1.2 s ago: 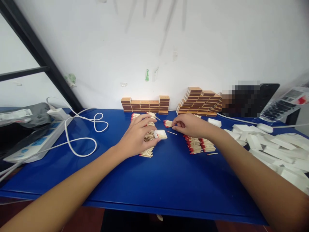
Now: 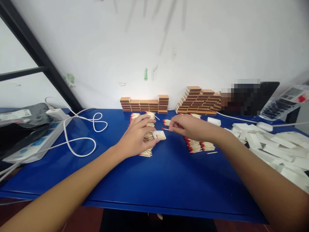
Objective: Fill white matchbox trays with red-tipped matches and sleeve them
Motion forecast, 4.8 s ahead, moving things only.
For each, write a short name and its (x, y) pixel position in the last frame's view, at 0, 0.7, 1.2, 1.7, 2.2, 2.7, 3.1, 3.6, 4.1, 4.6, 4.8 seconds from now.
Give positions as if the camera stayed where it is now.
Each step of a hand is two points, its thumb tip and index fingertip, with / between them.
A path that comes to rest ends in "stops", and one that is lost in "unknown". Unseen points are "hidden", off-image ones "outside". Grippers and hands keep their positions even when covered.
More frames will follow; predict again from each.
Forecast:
red-tipped match: hidden hidden hidden hidden hidden hidden (169, 131) (160, 132) hidden hidden hidden
red-tipped match: hidden hidden hidden hidden hidden hidden hidden hidden (168, 126) (166, 128) (160, 132)
right hand: (171, 129)/(173, 132) (173, 124)/(173, 124) (174, 127)/(175, 129) (167, 129)/(169, 130) (168, 126)/(169, 127) (172, 130)/(173, 130) (172, 131)/(174, 132) (163, 130)/(165, 131) (173, 127)/(175, 128) (170, 129)/(173, 130) (162, 132)/(165, 134)

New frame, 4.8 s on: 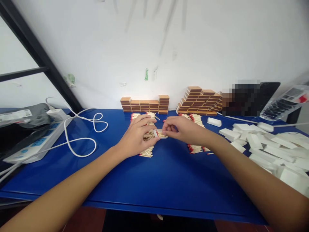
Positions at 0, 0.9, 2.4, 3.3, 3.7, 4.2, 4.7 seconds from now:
right hand: (163, 132)/(166, 134) (172, 126)/(173, 128) (174, 127)/(175, 129) (175, 129)/(175, 131) (164, 129)/(165, 132) (173, 127)/(175, 129) (164, 128)/(165, 130)

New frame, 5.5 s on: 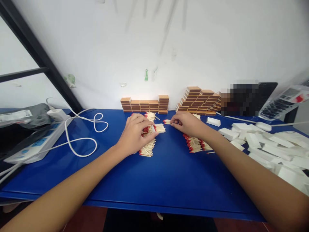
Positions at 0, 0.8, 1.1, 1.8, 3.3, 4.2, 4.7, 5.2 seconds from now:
small bunch of red-tipped matches: (167, 122) (166, 121) (160, 125) (161, 126) hidden hidden hidden hidden
right hand: (173, 124)/(172, 125) (167, 123)/(168, 125) (164, 125)/(164, 127) (164, 124)/(167, 126) (163, 128)/(164, 124) (163, 128)/(164, 128) (161, 130)/(164, 131) (163, 126)/(166, 129)

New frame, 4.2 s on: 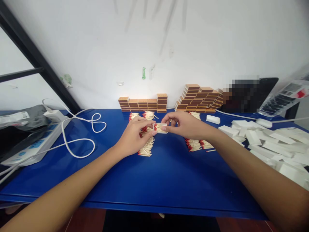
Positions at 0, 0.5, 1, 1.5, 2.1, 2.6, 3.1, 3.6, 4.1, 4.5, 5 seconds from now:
white matchbox tray: (160, 128) (160, 131) (160, 130) (157, 124) (157, 124) (156, 124) (154, 123) (153, 121) (153, 122) (153, 123) (158, 127)
red-tipped match: hidden hidden hidden hidden hidden (157, 135) (157, 135) (156, 136) (165, 135) (164, 134) (159, 125)
left hand: (156, 132)/(158, 125) (156, 133)/(159, 126) (156, 133)/(158, 126) (153, 127)/(153, 120) (153, 128)/(154, 120) (152, 128)/(152, 121) (151, 126)/(151, 121) (150, 126)/(150, 120) (151, 126)/(150, 120) (151, 127)/(151, 121) (155, 131)/(155, 124)
right hand: (161, 128)/(163, 128) (159, 129)/(163, 130) (161, 126)/(164, 128) (171, 122)/(171, 123) (171, 123)/(173, 126) (165, 123)/(167, 126) (169, 139)/(174, 140) (157, 134)/(164, 134) (166, 135)/(169, 131) (168, 134)/(171, 138) (163, 126)/(164, 128)

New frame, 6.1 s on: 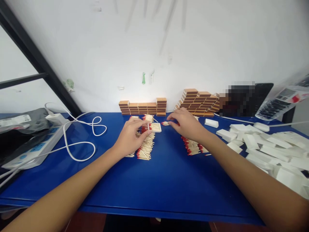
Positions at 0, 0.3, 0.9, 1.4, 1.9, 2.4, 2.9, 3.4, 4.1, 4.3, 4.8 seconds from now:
right hand: (168, 122)/(168, 123) (169, 127)/(169, 128) (169, 129)/(170, 132) (161, 126)/(161, 129) (159, 130)/(161, 132) (160, 130)/(158, 131) (170, 131)/(170, 131) (167, 124)/(169, 127) (161, 125)/(163, 127) (162, 125)/(164, 127) (158, 126)/(161, 124)

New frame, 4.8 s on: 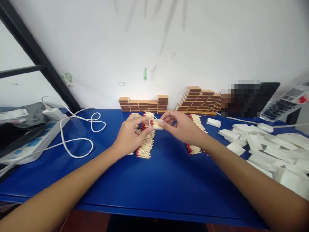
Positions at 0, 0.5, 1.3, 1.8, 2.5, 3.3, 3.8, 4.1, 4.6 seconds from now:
white matchbox tray: (156, 124) (155, 123) (155, 123) (150, 117) (151, 118) (151, 121) (150, 120) (149, 125) (161, 120)
orange matchbox sleeve: (163, 97) (163, 97) (161, 97) (168, 112) (164, 116) (163, 121) (160, 119) (157, 123) (157, 125)
left hand: (153, 128)/(153, 122) (152, 127)/(151, 121) (152, 127)/(151, 120) (147, 121)/(146, 116) (148, 123)/(147, 116) (150, 125)/(149, 117) (152, 126)/(150, 116) (155, 128)/(153, 118) (157, 130)/(155, 123)
right hand: (159, 123)/(162, 122) (168, 115)/(172, 119) (163, 98)/(167, 102) (173, 106)/(177, 116) (169, 114)/(172, 124) (168, 116)/(173, 128) (166, 117)/(167, 118) (160, 127)/(159, 112) (156, 128)/(147, 131)

